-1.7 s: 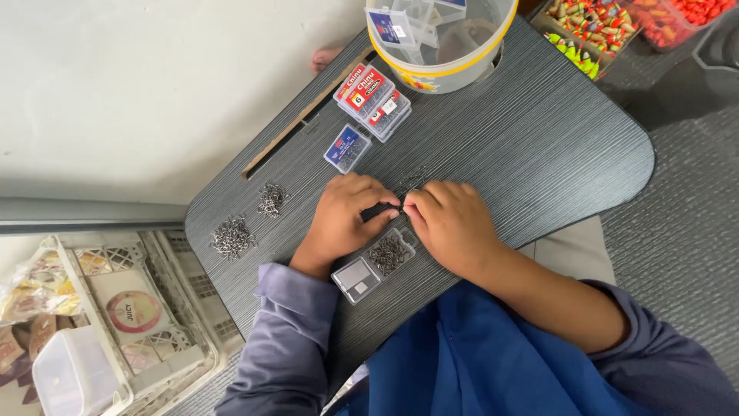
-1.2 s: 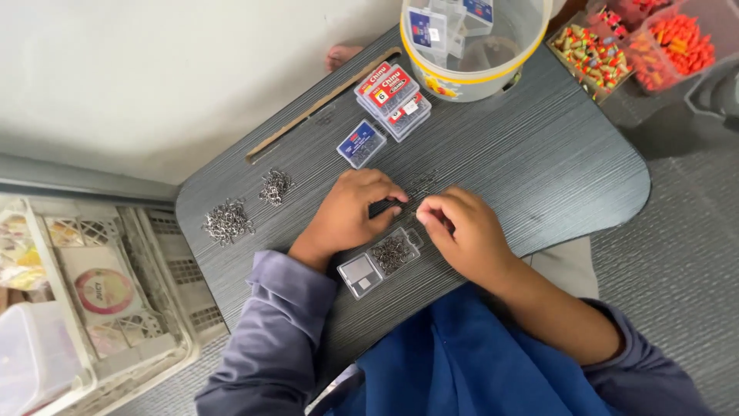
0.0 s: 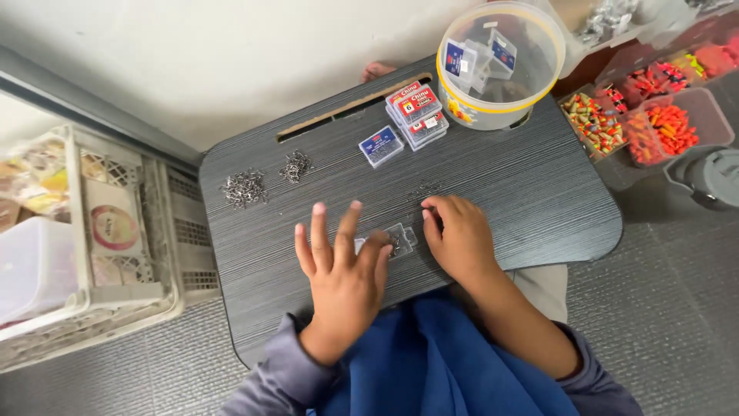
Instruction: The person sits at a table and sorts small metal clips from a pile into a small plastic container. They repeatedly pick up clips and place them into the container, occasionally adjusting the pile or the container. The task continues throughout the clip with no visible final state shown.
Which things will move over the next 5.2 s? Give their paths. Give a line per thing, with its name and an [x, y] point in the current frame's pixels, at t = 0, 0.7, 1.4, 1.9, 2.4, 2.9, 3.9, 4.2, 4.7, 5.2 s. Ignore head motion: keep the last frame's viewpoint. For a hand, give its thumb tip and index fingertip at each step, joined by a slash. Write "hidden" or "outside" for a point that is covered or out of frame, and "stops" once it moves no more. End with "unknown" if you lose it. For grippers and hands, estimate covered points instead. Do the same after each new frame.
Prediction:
small clear blue-label box filled with hooks: [393, 242] [381, 248] [381, 224] [379, 234] [378, 236] [381, 240] stops
left hand: [388, 246]/[385, 238] [389, 270]/[319, 220] [383, 255]/[361, 183] [374, 267]/[357, 223] [367, 269]/[355, 227] [362, 262]/[358, 235] [360, 257]/[365, 230] stops
right hand: [427, 213]/[425, 206] [443, 207]/[438, 190] [448, 210]/[444, 205] [416, 216]/[425, 211] [421, 213]/[424, 212] [453, 201]/[451, 195] [418, 219]/[422, 218] [440, 199]/[438, 192] [446, 198]/[449, 194] [414, 219]/[406, 212]

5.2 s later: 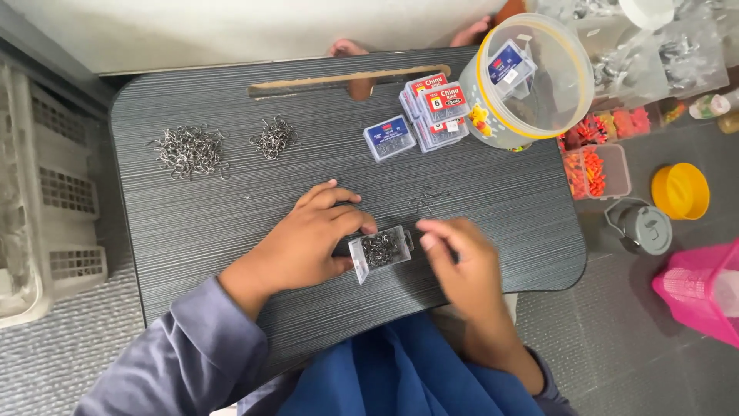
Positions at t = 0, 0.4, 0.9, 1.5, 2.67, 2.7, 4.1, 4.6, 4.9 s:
right hand: [427, 235]/[419, 225] [454, 189]/[451, 182] [455, 206]/[454, 199] [434, 221]/[435, 212] [440, 203]/[441, 192] [442, 198]/[443, 187] [421, 238]/[421, 234] [438, 211]/[441, 201] [443, 208]/[441, 205]

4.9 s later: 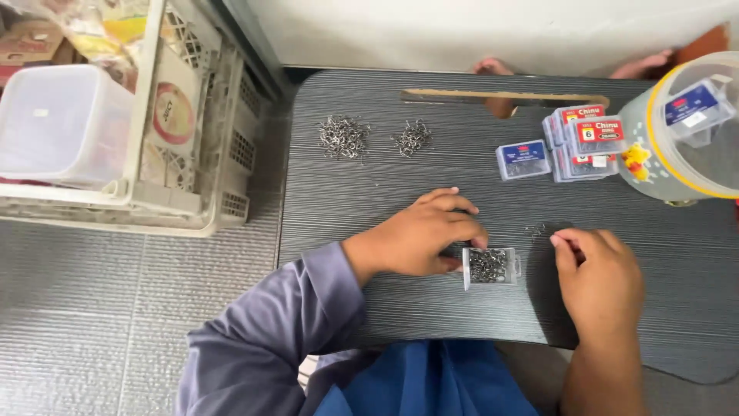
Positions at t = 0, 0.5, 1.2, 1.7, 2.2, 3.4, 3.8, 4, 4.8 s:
right hand: [561, 242]/[560, 238] [557, 243]/[555, 238] [562, 251]/[558, 243] [543, 231]/[547, 229] [544, 236]/[546, 235] [533, 264]/[534, 260] [557, 233]/[559, 227] [540, 230]/[550, 228] [522, 257]/[525, 256]

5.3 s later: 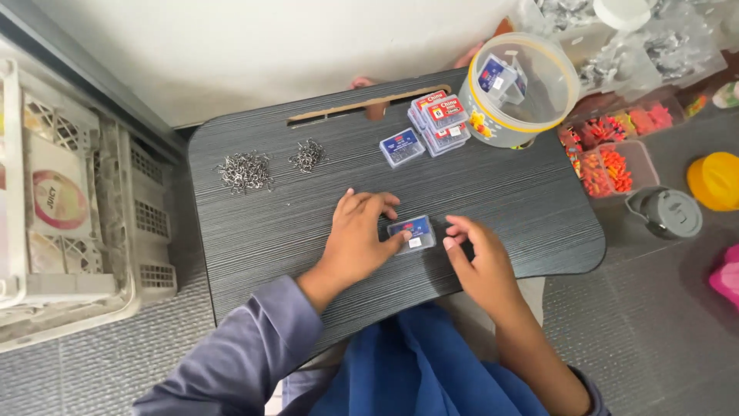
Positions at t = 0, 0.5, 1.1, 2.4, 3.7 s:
small clear blue-label box filled with hooks: [411, 235] [407, 233] [395, 141] [391, 148] [391, 148]
empty small clear blue-label hinged box: [495, 77] [495, 77] [495, 77] [619, 11] [632, 38]
left hand: [405, 238]/[396, 208] [414, 249]/[411, 215] [411, 163]/[402, 124] [492, 95]/[499, 74] [648, 7]/outside
right hand: [448, 240]/[448, 219] [450, 253]/[429, 236] [473, 250]/[468, 226] outside [514, 86]/[507, 87]

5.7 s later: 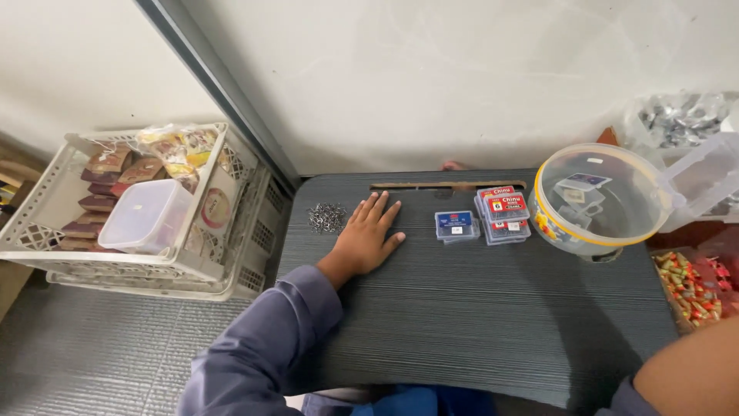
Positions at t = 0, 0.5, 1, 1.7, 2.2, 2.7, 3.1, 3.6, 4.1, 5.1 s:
empty small clear blue-label hinged box: hidden hidden hidden [429, 313] [436, 307] stops
left hand: [404, 236]/[399, 204] [452, 328]/[452, 283] [538, 351]/[545, 294] [449, 274]/[464, 275] [449, 275]/[458, 266] [445, 280]/[455, 268] [448, 277]/[457, 265] [446, 279]/[455, 268] [440, 278]/[449, 268] [439, 278]/[449, 265]

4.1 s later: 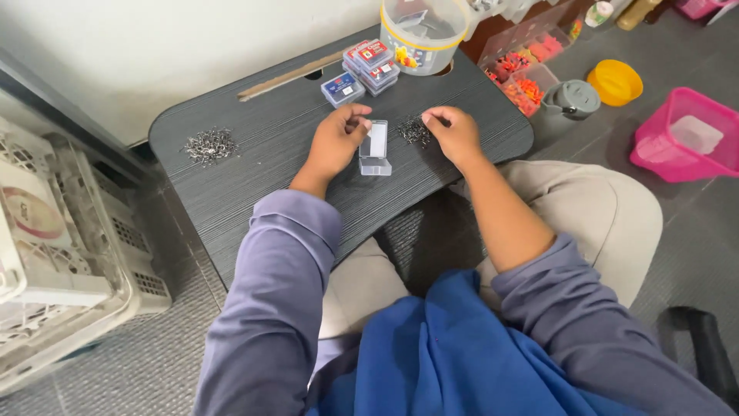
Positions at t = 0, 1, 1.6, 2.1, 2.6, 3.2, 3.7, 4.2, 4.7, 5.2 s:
empty small clear blue-label hinged box: [374, 149] [373, 148] [379, 155] [370, 143] [376, 140] [382, 132] [380, 130] [383, 135] [383, 128] [388, 127]
small pile of metal hooks: [415, 132] [415, 132] [415, 132] [416, 132] [411, 122] [415, 114] stops
left hand: [366, 124]/[367, 114] [365, 123]/[367, 108] [384, 157]/[387, 110] [362, 136]/[352, 109] [372, 156]/[382, 112] [379, 153]/[370, 117] [372, 152]/[364, 115] [375, 158]/[365, 124] [374, 154]/[366, 110] [377, 148]/[367, 116]
right hand: [425, 118]/[424, 115] [426, 119]/[423, 115] [430, 125]/[429, 123] [414, 141]/[412, 125] [418, 118]/[417, 114] [423, 109]/[419, 99] [425, 112]/[421, 102] [428, 112]/[424, 99] [426, 97]/[422, 87] [429, 98]/[426, 88]

